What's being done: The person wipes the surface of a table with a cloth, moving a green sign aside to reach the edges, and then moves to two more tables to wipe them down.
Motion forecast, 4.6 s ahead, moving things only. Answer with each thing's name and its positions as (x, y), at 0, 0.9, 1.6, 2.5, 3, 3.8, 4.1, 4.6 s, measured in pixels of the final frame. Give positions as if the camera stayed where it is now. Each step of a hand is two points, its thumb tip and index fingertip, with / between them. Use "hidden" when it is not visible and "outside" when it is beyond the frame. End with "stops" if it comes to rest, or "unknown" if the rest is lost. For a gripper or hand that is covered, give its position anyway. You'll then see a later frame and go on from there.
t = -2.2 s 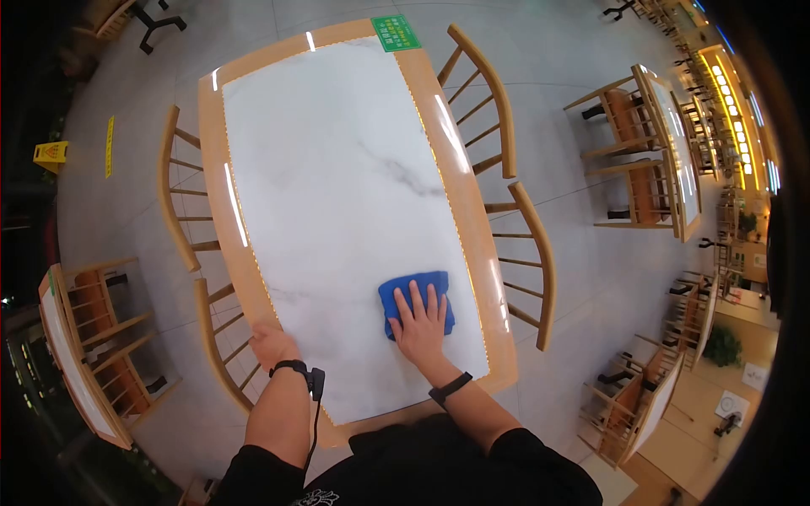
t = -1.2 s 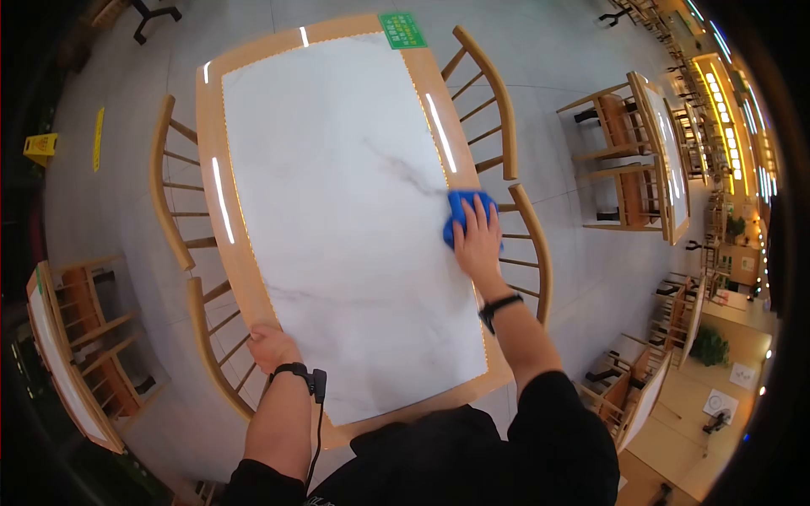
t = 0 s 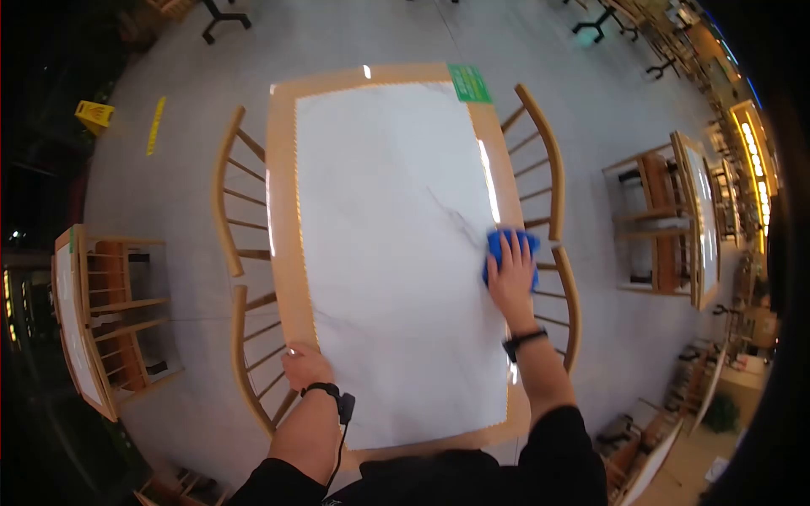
blue cleaning cloth: (511, 257) (492, 378) (445, 431) (512, 396) (472, 226) (425, 156) (511, 220) (313, 252)
right hand: (491, 259)/(504, 236) (468, 392)/(479, 371) (422, 439)/(434, 422) (496, 402)/(511, 384) (453, 223)/(463, 201) (410, 160)/(414, 141) (502, 220)/(517, 206) (296, 272)/(292, 245)

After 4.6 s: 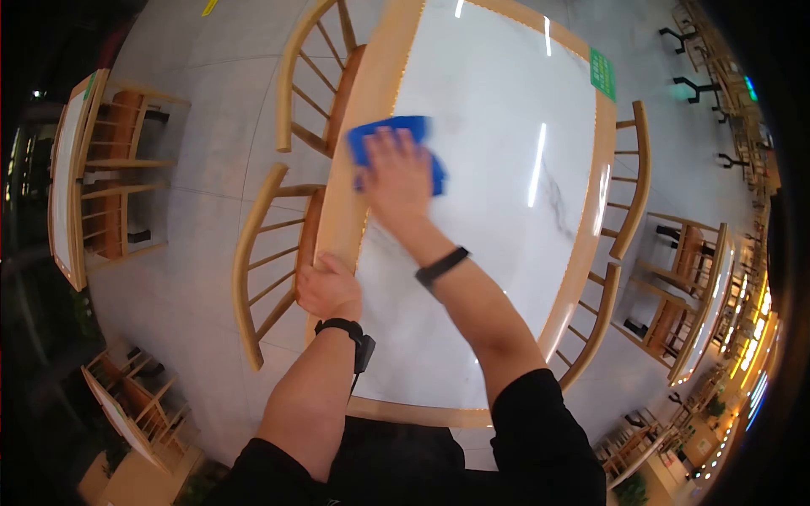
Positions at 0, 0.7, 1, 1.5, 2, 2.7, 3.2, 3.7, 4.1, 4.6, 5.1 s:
blue cleaning cloth: (396, 154) (568, 306) (541, 359) (527, 372) (508, 257) (398, 359) (506, 398) (433, 279) (358, 343) (474, 416) (546, 284)
left hand: (321, 252)/(315, 270) (322, 253)/(316, 269) (325, 258)/(316, 261) (305, 349)/(307, 351) stops
right hand: (365, 170)/(373, 137) (553, 308)/(571, 296) (527, 356)/(547, 345) (516, 369)/(537, 359) (488, 244)/(511, 226) (376, 373)/(379, 355) (494, 398)/(512, 387) (410, 276)/(425, 250) (341, 360)/(337, 339) (458, 422)/(472, 409) (536, 274)/(554, 257)

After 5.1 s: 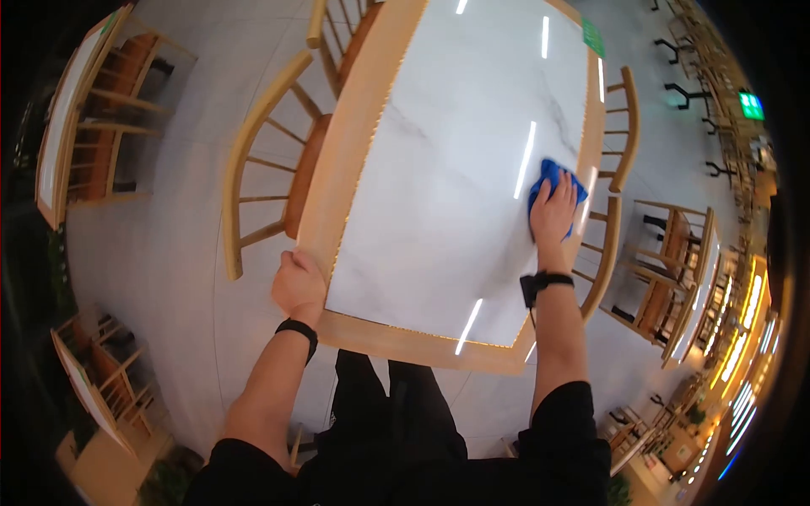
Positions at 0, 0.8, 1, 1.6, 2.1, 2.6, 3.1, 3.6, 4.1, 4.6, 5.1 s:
blue cleaning cloth: (557, 195) (374, 258) (420, 324) (533, 289) (493, 161) (399, 285) (520, 341) (550, 281) (552, 284) (526, 338) (500, 165)
left hand: (297, 249)/(297, 261) (297, 247)/(294, 256) (301, 244)/(294, 254) (293, 269)/(292, 280) (292, 272)/(293, 283) (293, 271)/(291, 277) (293, 270)/(289, 276) (289, 270)/(289, 280) (288, 271)/(292, 278) (290, 273)/(292, 281) (291, 275)/(294, 287)
right hand: (547, 182)/(561, 169) (348, 281)/(349, 251) (393, 340)/(402, 315) (519, 286)/(536, 269) (472, 154)/(487, 131) (371, 303)/(380, 275) (504, 338)/(525, 326) (536, 277)/(555, 262) (537, 282)/(557, 268) (512, 336)/(535, 325) (479, 153)/(501, 135)

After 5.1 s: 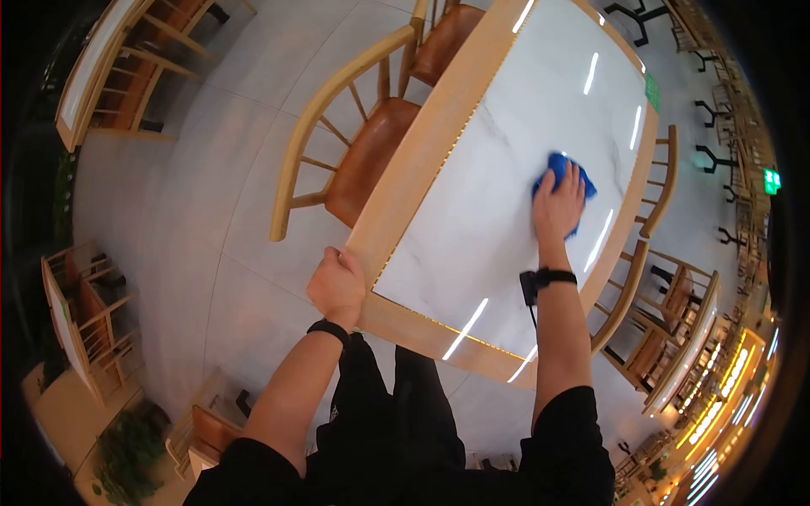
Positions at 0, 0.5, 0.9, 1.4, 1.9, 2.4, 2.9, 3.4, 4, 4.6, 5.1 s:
blue cleaning cloth: (564, 188) (418, 175) (396, 241) (478, 122) (474, 92) (399, 237) (529, 357) (466, 283) (446, 209) (477, 351) (419, 263)
right hand: (550, 173)/(570, 162) (385, 183)/(398, 148) (372, 268)/(372, 233) (462, 128)/(466, 100) (446, 83)/(465, 64) (372, 256)/(381, 221) (518, 358)/(540, 348) (440, 291)/(462, 262) (417, 218)/(433, 186) (453, 359)/(473, 340) (392, 285)/(401, 249)

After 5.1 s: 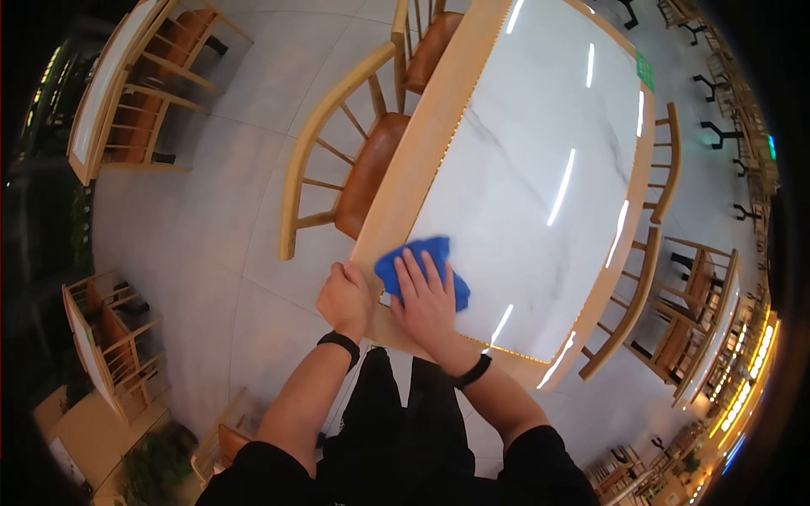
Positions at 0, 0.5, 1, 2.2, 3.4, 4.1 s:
blue cleaning cloth: (421, 272) (429, 132) (431, 214) (616, 248) (458, 466) (496, 459)
left hand: (347, 264)/(345, 275) (348, 266)/(346, 277) (348, 263)/(345, 274) (347, 264)/(346, 274) (347, 269)/(344, 260) (464, 375)/(459, 381)
right hand: (398, 295)/(402, 259) (403, 143)/(407, 114) (404, 231)/(411, 197) (609, 238)/(623, 229) (469, 461)/(468, 461) (509, 456)/(504, 455)

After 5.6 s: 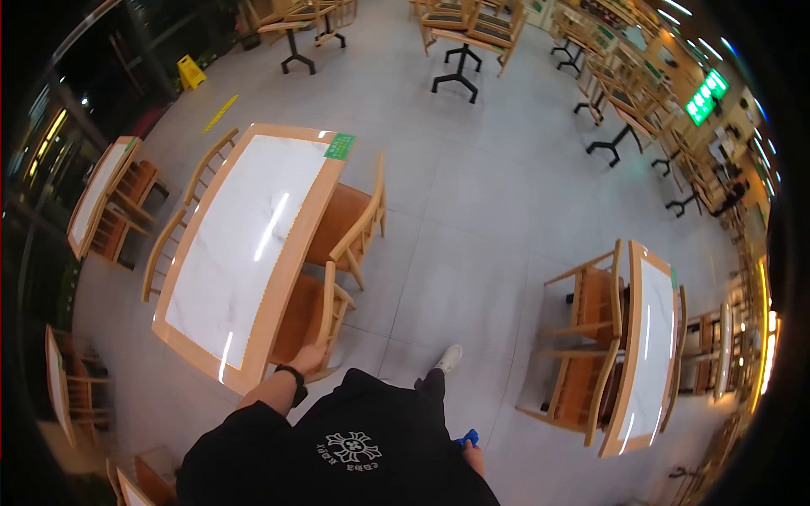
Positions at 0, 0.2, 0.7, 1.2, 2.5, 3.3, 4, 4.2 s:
blue cleaning cloth: (468, 439) (499, 404) (550, 317) (538, 267) (426, 88) (298, 71) (243, 137) (247, 153)
left hand: (327, 353)/(323, 354) (315, 367)/(318, 381) (399, 322)/(403, 332) (398, 284)/(404, 292) (385, 152)/(388, 153) (346, 191)/(356, 198) (337, 171)/(345, 175) (341, 173)/(351, 176)
right hand: (470, 436)/(465, 446) (496, 401)/(494, 413) (550, 301)/(552, 308) (533, 261)/(538, 273) (419, 80)/(418, 88) (294, 62)/(287, 71) (249, 137)/(237, 144) (258, 152)/(245, 159)

